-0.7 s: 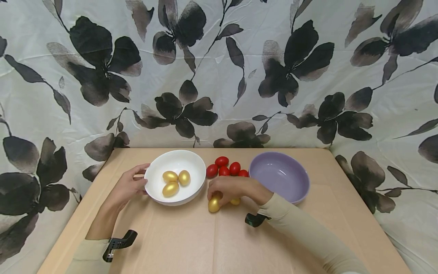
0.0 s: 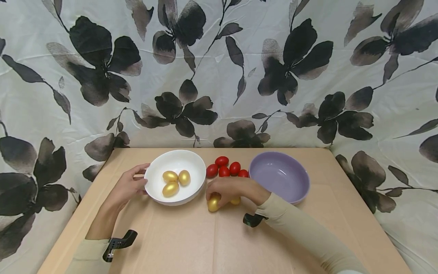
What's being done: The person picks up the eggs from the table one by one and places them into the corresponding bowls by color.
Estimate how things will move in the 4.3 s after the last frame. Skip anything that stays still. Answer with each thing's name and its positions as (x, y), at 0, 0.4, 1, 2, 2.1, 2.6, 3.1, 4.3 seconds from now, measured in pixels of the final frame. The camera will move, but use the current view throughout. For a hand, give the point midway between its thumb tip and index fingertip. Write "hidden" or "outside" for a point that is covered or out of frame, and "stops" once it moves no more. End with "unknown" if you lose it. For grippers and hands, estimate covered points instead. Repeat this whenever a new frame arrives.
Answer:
gold egg: (214, 202) (215, 202) (216, 203) (216, 199) (216, 198) (214, 193) (211, 185) (199, 178)
right hand: (211, 207) (212, 208) (213, 208) (212, 204) (212, 204) (210, 197) (208, 190) (196, 180)

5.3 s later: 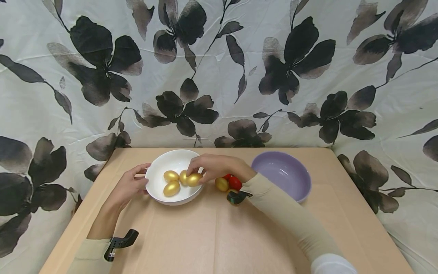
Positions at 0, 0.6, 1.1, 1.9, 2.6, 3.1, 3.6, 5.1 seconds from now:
gold egg: (194, 180) (191, 181) (189, 184) stops
right hand: (191, 181) (188, 183) (185, 186) (187, 180) (201, 174) (212, 180) (216, 184) (213, 189)

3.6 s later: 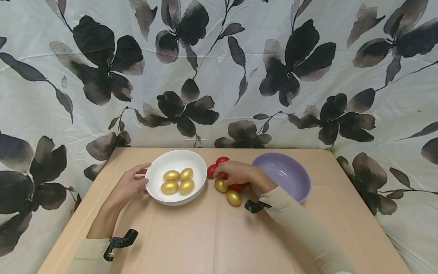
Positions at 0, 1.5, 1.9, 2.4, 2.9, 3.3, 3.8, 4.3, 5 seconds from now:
gold egg: (221, 185) (218, 185) (218, 184) (220, 181) (220, 178) (220, 176) (217, 172) (212, 170) (203, 171)
right hand: (217, 183) (213, 189) (213, 188) (215, 185) (216, 182) (216, 179) (214, 175) (209, 172) (201, 173)

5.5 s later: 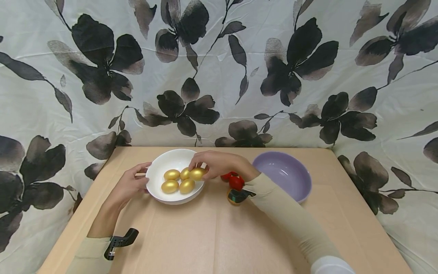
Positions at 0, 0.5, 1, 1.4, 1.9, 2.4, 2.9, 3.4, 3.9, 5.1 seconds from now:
gold egg: (197, 174) (195, 175) (193, 176) (193, 177) (191, 181) stops
right hand: (194, 176) (191, 176) (191, 177) (190, 178) (193, 176) (209, 176) (219, 183) (223, 190) (226, 193) (226, 199)

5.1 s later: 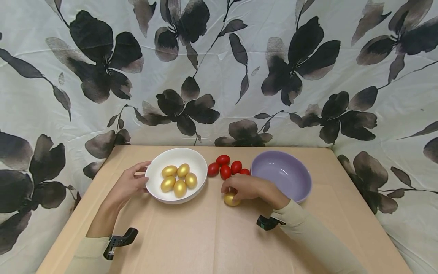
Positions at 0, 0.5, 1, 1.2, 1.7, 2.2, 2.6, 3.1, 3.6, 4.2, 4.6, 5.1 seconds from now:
gold egg: (232, 199) (231, 200) (229, 197) (228, 195) (226, 190) (222, 185) (218, 181) (211, 177) (205, 176) (197, 175) (194, 176) (194, 178)
right hand: (226, 199) (228, 202) (224, 199) (223, 198) (221, 194) (218, 188) (214, 184) (207, 180) (201, 178) (193, 177) (190, 178) (189, 179)

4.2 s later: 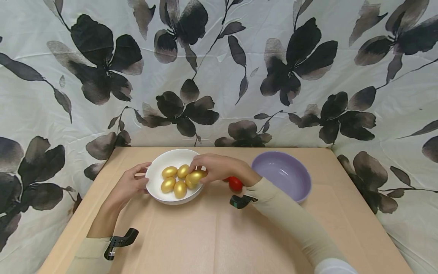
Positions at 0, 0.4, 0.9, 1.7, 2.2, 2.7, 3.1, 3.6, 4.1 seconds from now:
left hand: (147, 172) (148, 172) (149, 171) (149, 171) (148, 172) (148, 168) (149, 161) (163, 158) (188, 166)
right hand: (193, 179) (190, 179) (189, 181) (193, 179) (204, 173) (217, 168) (238, 162) (264, 155) (285, 151)

